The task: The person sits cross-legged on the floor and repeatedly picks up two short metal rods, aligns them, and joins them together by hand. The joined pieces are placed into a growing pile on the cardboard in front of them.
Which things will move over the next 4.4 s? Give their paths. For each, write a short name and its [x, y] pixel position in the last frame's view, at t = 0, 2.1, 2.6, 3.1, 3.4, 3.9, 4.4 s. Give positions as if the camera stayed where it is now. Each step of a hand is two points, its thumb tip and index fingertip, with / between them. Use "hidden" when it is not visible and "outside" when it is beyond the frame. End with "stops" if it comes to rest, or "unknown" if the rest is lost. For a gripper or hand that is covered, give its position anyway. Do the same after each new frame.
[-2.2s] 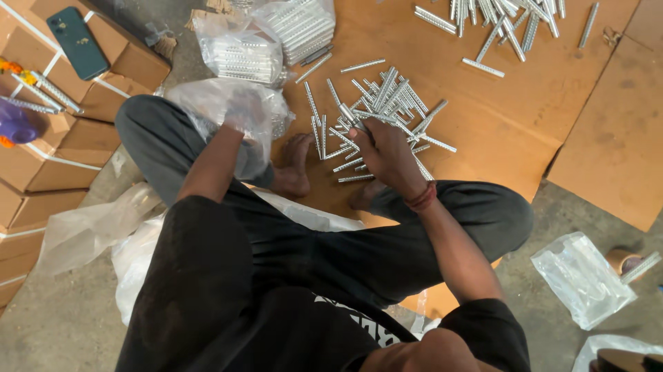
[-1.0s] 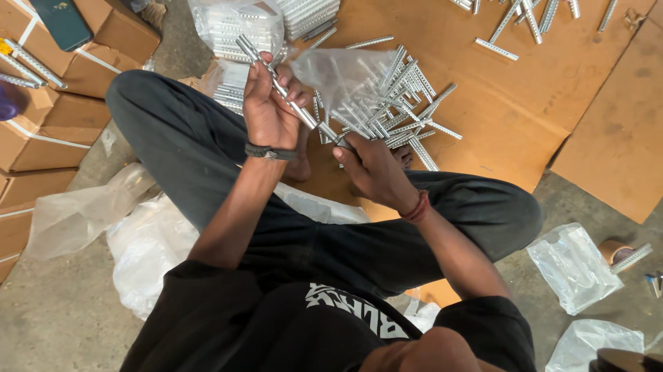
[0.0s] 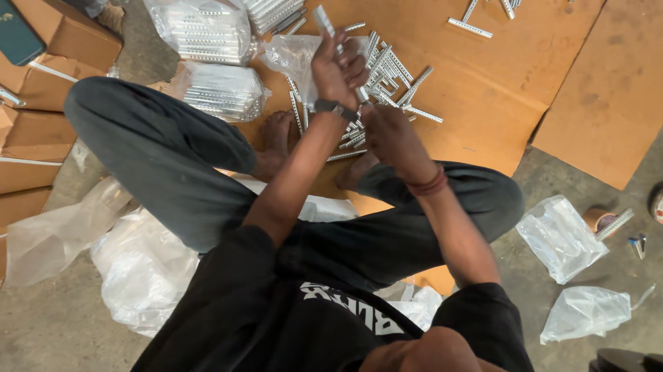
dark metal hand tool: [371, 109] [404, 76] [394, 70] [397, 63] [401, 69] [406, 83] [350, 96]
empty clear plastic bag: [300, 62] hidden [108, 23] stops
small plastic bag of metal rods: [221, 91] [221, 91] [216, 73] [241, 72] [237, 66] [251, 75] [257, 62]
short silver metal rod: [342, 54] [422, 15] stops
right hand: [353, 131]/[365, 122] [412, 71]/[397, 89] [403, 61]/[389, 82] [406, 56]/[392, 76] [409, 63]/[395, 82] [409, 78]/[396, 97] [351, 106]/[344, 118]

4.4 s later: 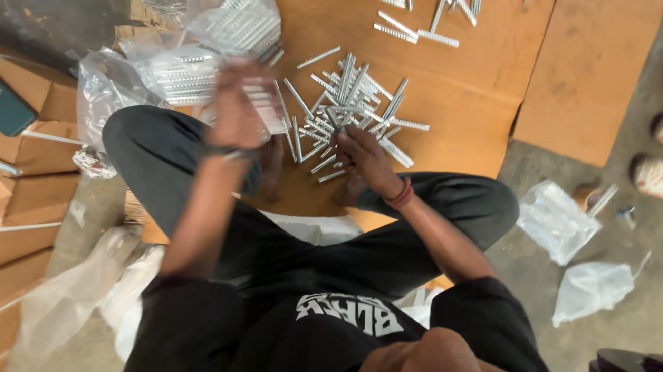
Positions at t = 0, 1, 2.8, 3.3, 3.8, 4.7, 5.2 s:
dark metal hand tool: [340, 126] hidden hidden hidden hidden [341, 81] [320, 138]
short silver metal rod: [249, 91] [307, 97] hidden hidden hidden hidden hidden
short silver metal rod: hidden hidden hidden hidden hidden [242, 104] [272, 93]
left hand: [229, 56]/[241, 56] [296, 86]/[305, 83] unknown
right hand: [342, 135]/[337, 147] [340, 150]/[346, 160] [386, 162]/[383, 171] [401, 168]/[397, 176] [372, 130]/[369, 140] [342, 87]/[342, 108] [318, 148]/[331, 152]

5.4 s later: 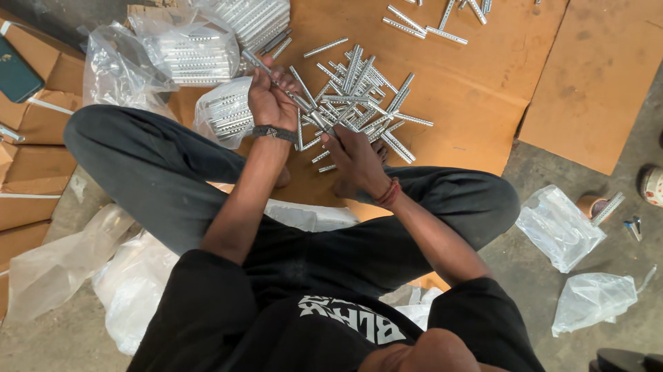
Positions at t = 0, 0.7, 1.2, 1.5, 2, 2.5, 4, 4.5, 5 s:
dark metal hand tool: [326, 128] [336, 130] [377, 94] [368, 95] [351, 97] [317, 140] [368, 106] [328, 103] [339, 110]
short silver metal rod: [277, 81] [312, 81] [348, 93] hidden hidden hidden hidden hidden hidden
left hand: [260, 66]/[270, 61] [298, 69]/[307, 70] [334, 83]/[329, 73] [242, 122]/[236, 110] [254, 115]/[245, 107] [258, 98]/[270, 101] [306, 88]/[304, 75] [236, 95]/[231, 86] [241, 103]/[237, 100]
right hand: [323, 138]/[336, 147] [331, 135]/[338, 144] [375, 102]/[375, 122] [364, 102]/[365, 123] [347, 102]/[350, 120] [317, 150]/[330, 161] [364, 113]/[375, 130] [327, 112]/[339, 127] [336, 117]/[352, 128]

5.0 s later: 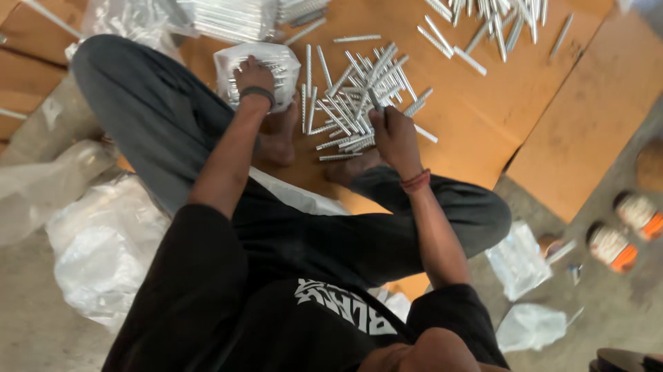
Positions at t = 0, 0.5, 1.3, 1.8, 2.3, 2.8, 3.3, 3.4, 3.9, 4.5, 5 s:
dark metal hand tool: [377, 106] [366, 123] [374, 126] [400, 106] [442, 92] [413, 94] [361, 122] [354, 129] [357, 121] [389, 107] [400, 99]
short silver metal rod: hidden [309, 75] [328, 104] [290, 83] hidden hidden hidden hidden hidden hidden hidden
short silver metal rod: hidden hidden hidden hidden hidden [257, 73] [298, 65] [305, 64] [333, 75] [373, 64] hidden
left hand: [265, 70]/[260, 66] [322, 79]/[318, 83] [327, 113]/[333, 100] [304, 98]/[300, 95] [281, 84]/[279, 77] [256, 90]/[244, 76] [306, 85]/[310, 67] [312, 76]/[315, 61] [343, 82]/[345, 76] [371, 61]/[363, 51] [257, 88]/[254, 75]
right hand: [373, 112]/[384, 127] [361, 123]/[372, 139] [368, 132]/[376, 131] [398, 120]/[403, 122] [433, 90]/[438, 109] [405, 95]/[413, 109] [355, 131]/[365, 137] [349, 137]/[359, 140] [352, 125]/[359, 133] [386, 108]/[382, 121] [403, 96]/[393, 113]

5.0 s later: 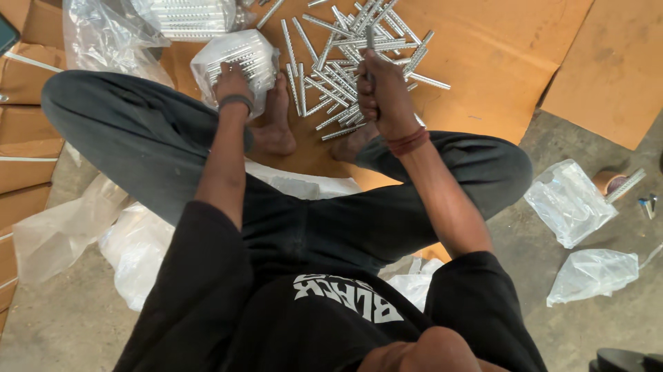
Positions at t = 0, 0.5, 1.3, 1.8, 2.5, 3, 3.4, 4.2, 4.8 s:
dark metal hand tool: [371, 57] [349, 59] [353, 93] [391, 67] [434, 28] [378, 57] [318, 104] [338, 94] [389, 59]
short silver metal rod: hidden [230, 58] [295, 92] [279, 79] hidden hidden hidden hidden hidden
short silver metal rod: hidden hidden hidden hidden hidden [227, 31] [222, 22] [300, 31] hidden
left hand: [240, 80]/[234, 68] [242, 81]/[236, 69] [293, 100]/[296, 84] [289, 81]/[275, 94] [238, 86]/[232, 73] [239, 50]/[236, 45] [207, 11]/[227, 15] [285, 6]/[305, 26] [278, 39]/[278, 29]
right hand: [372, 52]/[366, 75] [347, 70]/[349, 91] [341, 102]/[352, 98] [397, 76]/[399, 67] [423, 26]/[428, 32] [370, 66]/[382, 66] [316, 115]/[323, 112] [331, 96]/[336, 106] [382, 69]/[381, 88]

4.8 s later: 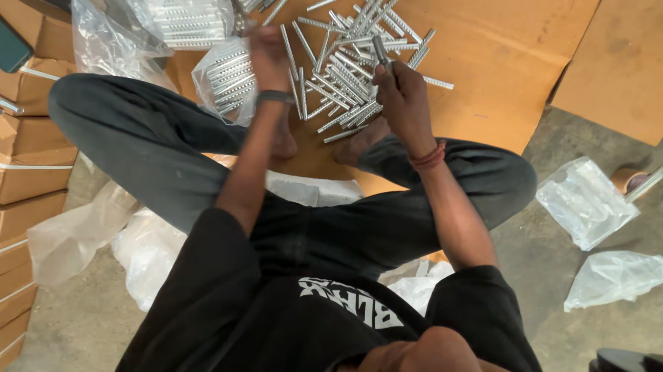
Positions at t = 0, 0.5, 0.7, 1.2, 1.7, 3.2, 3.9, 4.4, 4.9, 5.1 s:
dark metal hand tool: [384, 59] [362, 74] [356, 82] [322, 108] [333, 120] [343, 91] [338, 110] [391, 63] [412, 49] [398, 54]
short silver metal rod: hidden hidden [243, 76] [244, 56] [293, 52] hidden hidden hidden hidden hidden
short silver metal rod: hidden hidden hidden hidden hidden [253, 81] [285, 98] [332, 53] hidden hidden
left hand: [278, 43]/[277, 34] [247, 90]/[237, 73] [243, 85]/[236, 78] [232, 49]/[241, 41] [292, 45]/[301, 52] [256, 86]/[253, 76] [296, 110]/[294, 94] [342, 61]/[332, 57] [249, 67]/[246, 57] [245, 95]/[244, 89]
right hand: [377, 69]/[378, 89] [350, 75]/[366, 90] [344, 84]/[359, 93] [320, 120]/[335, 123] [328, 109]/[329, 116] [335, 95]/[349, 103] [331, 117]/[342, 113] [395, 68]/[406, 66] [403, 56]/[415, 54] [389, 62]/[400, 56]

